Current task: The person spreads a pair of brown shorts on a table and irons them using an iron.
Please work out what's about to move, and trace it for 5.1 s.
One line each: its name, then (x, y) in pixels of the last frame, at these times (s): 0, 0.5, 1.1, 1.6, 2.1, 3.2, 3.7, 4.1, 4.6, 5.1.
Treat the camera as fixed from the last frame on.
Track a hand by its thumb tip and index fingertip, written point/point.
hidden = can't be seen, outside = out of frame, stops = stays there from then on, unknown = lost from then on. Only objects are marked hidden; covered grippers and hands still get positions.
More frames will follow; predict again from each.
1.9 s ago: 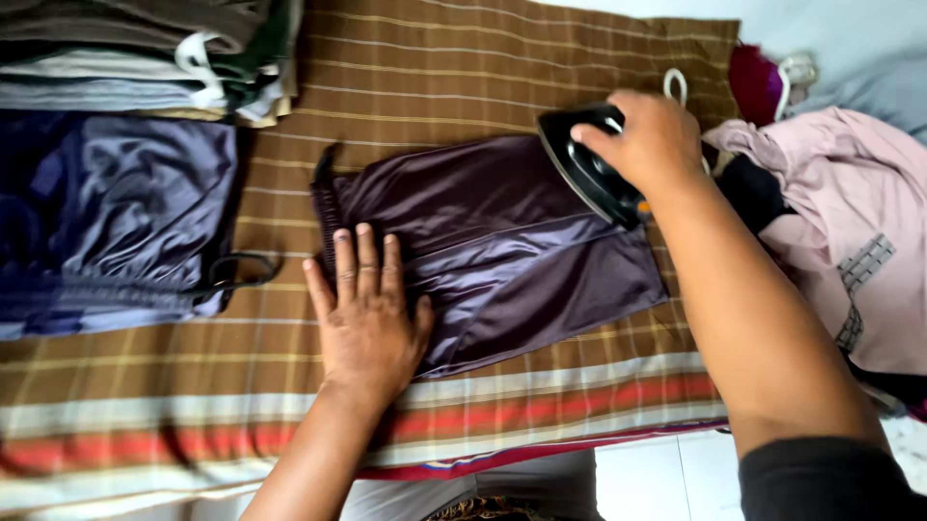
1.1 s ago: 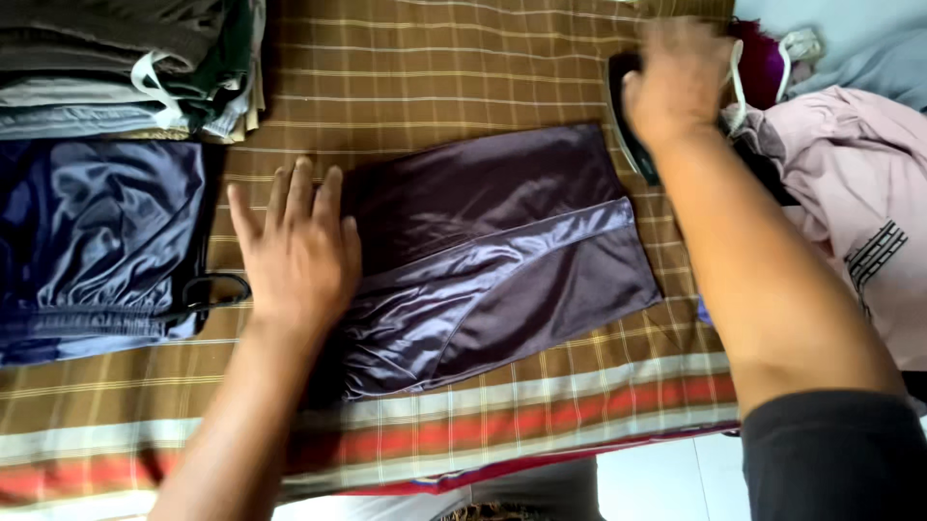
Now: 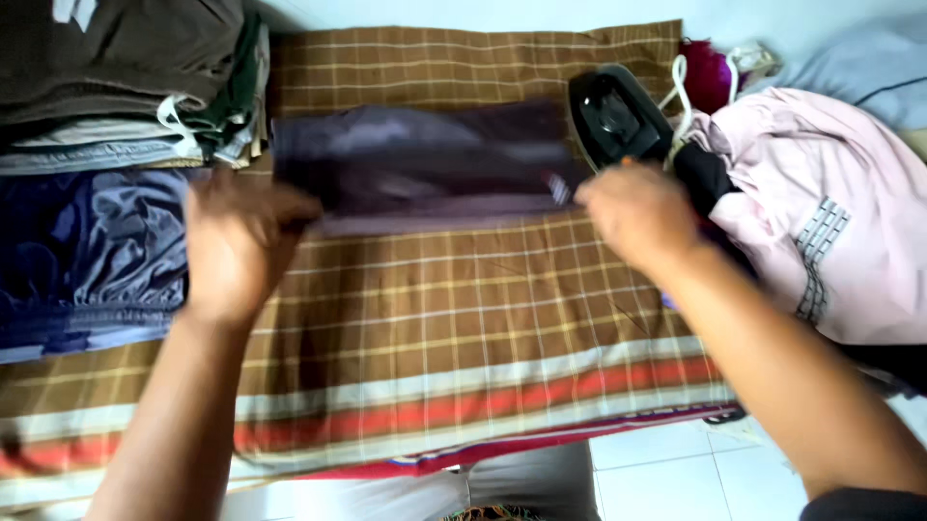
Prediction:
black clothes iron: (618, 119) (618, 119) (618, 119) (610, 123) (579, 157) (548, 219) (458, 195) (444, 191) (473, 190) (564, 260)
brown-purple satin shorts: (427, 171) (428, 255) (435, 256) (425, 252) stops
left hand: (306, 217)/(323, 210) (287, 341)/(307, 319) (320, 186)/(304, 175) (466, 273)/(450, 211) (505, 311)/(476, 245) (505, 318)/(456, 238) stops
right hand: (587, 192)/(586, 200) (580, 320)/(568, 315) (546, 185)/(548, 148) (609, 96)/(633, 57) (568, 132)/(591, 116) (527, 214)/(542, 186) (424, 183)/(448, 157) (413, 182)/(436, 153) (435, 173)/(464, 146) (541, 229)/(575, 220)

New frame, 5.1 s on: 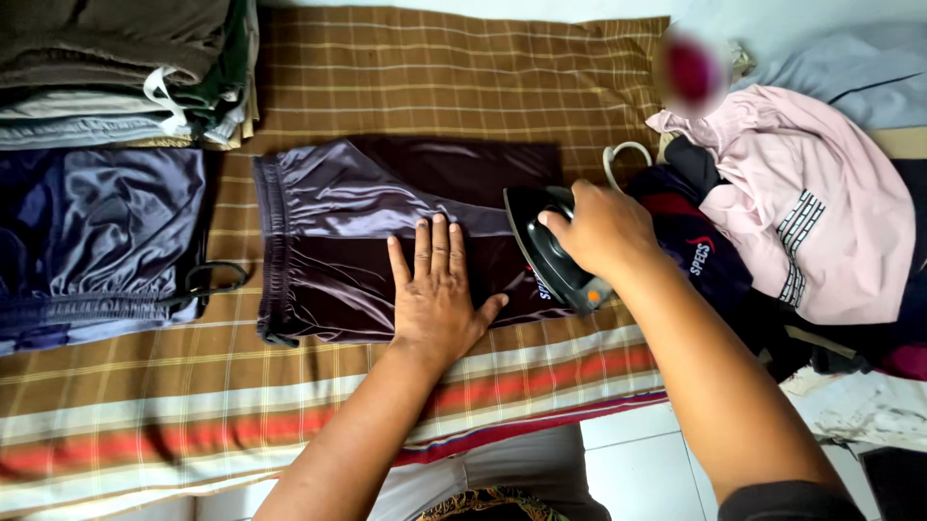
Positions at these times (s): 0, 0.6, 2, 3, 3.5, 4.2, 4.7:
black clothes iron: (559, 247) (538, 271) (457, 304) (406, 295) (373, 308) (347, 313) (379, 306)
left hand: (508, 301)/(454, 228) (505, 312)/(454, 236) (403, 346)/(405, 341) (309, 335)/(304, 326) (296, 331)/(303, 335) (253, 345)/(214, 296) (310, 327)/(256, 286)
right hand: (546, 215)/(577, 207) (528, 259)/(548, 240) (454, 312)/(472, 284) (393, 294)/(422, 271) (367, 314)/(390, 284) (336, 314)/(363, 287) (368, 307)/(400, 280)

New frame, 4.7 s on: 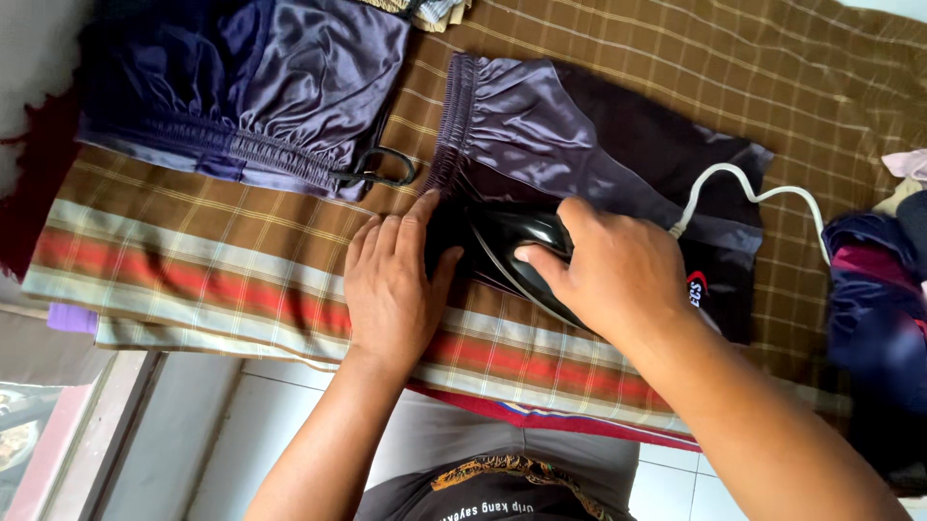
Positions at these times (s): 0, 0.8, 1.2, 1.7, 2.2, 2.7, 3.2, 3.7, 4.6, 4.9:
black clothes iron: (530, 258) (523, 245) (474, 208) (497, 241) (589, 264) (572, 197) (551, 165) (543, 159) (634, 157) (710, 143)
left hand: (457, 253)/(430, 194) (453, 257)/(405, 176) (446, 256)/(349, 173) (434, 247)/(369, 172) (520, 246)/(510, 172) (539, 253)/(507, 177) stops
right hand: (533, 258)/(577, 242) (521, 238)/(562, 225) (464, 188)/(504, 177) (497, 239)/(533, 219) (585, 251)/(627, 236) (567, 186)/(611, 167) (539, 152)/(583, 138) (536, 147)/(580, 123) (624, 133)/(664, 132) (708, 114)/(743, 116)

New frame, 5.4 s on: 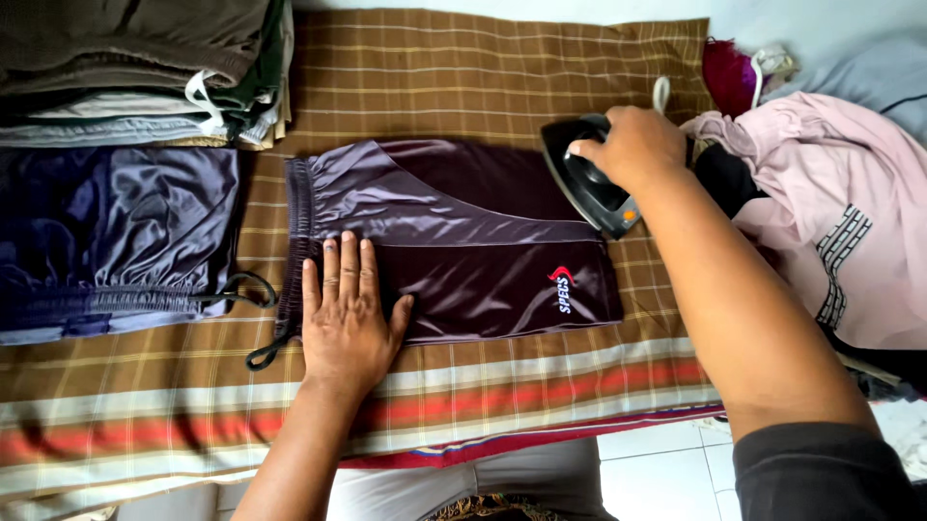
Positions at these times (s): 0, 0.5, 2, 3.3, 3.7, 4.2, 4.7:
black clothes iron: (592, 172) (622, 161) (653, 213) (582, 225) (582, 281) (554, 269) (529, 268)
left hand: (412, 301)/(364, 244) (373, 216)/(357, 176) (577, 324)/(576, 316) (402, 198)/(405, 206) stops
right hand: (579, 143)/(609, 132) (607, 133)/(641, 90) (649, 180)/(667, 153) (564, 182)/(582, 163) (575, 262)/(568, 225) (536, 276)/(526, 238) (511, 285)/(494, 245)

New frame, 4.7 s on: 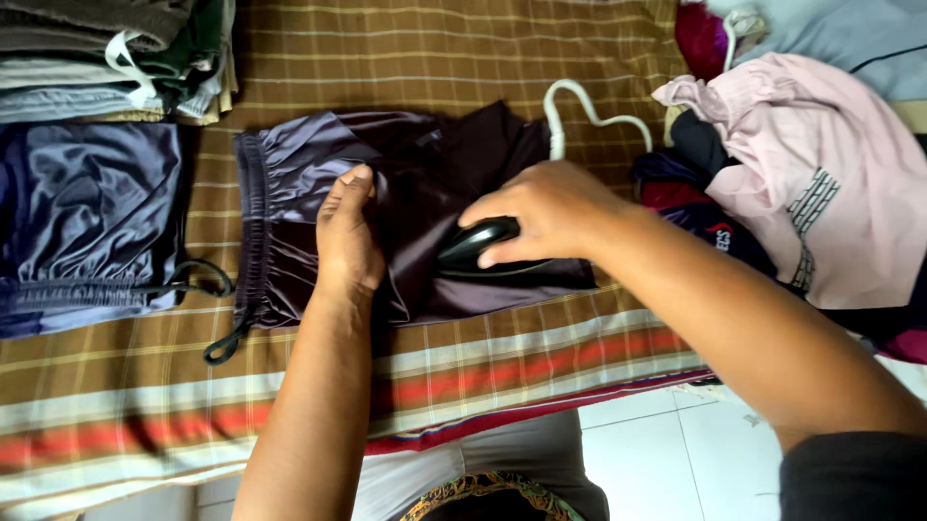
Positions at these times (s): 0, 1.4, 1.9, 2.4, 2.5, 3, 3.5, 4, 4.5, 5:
black clothes iron: (501, 245) (565, 232) (557, 253) (530, 257) (526, 257) (487, 280) (440, 302) (372, 320) (508, 287) (573, 217)
left hand: (366, 174)/(369, 176) (587, 396)/(583, 316) (501, 366)/(470, 302) (494, 368)/(464, 299) (492, 371)/(460, 301) (439, 384)/(385, 313) (364, 383)/(313, 318) (257, 399)/(243, 357) (520, 363)/(473, 276) (524, 376)/(490, 293)
right hand: (483, 262)/(464, 221) (552, 192)/(571, 180) (539, 220)/(551, 198) (517, 246)/(500, 214) (514, 244)/(497, 213) (466, 271)/(460, 238) (434, 306)/(413, 273) (357, 331)/(347, 303) (487, 271)/(488, 243) (561, 172)/(592, 162)

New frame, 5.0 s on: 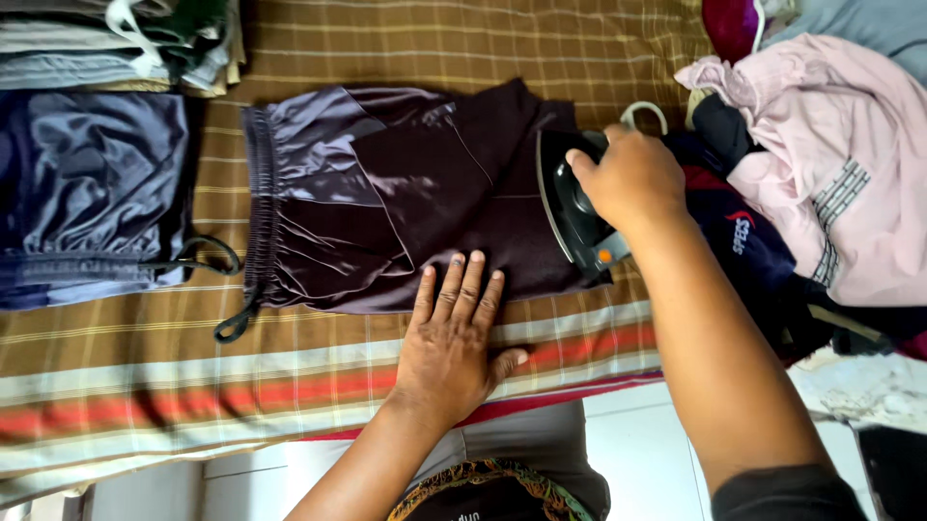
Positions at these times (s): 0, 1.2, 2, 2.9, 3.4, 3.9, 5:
black clothes iron: (585, 200) (572, 202) (543, 180) (466, 136) (427, 125) (407, 112) (411, 111)
left hand: (531, 359)/(498, 275) (404, 168)/(386, 110) (509, 262)/(500, 245) (441, 218)/(444, 184) (457, 217)/(467, 191) (295, 138)/(293, 109) (358, 147)/(323, 94)
right hand: (576, 153)/(607, 143) (557, 144)/(585, 131) (513, 142)/(554, 148) (439, 119)/(452, 111) (407, 113)/(410, 100) (372, 95)/(403, 87) (376, 105)/(396, 88)

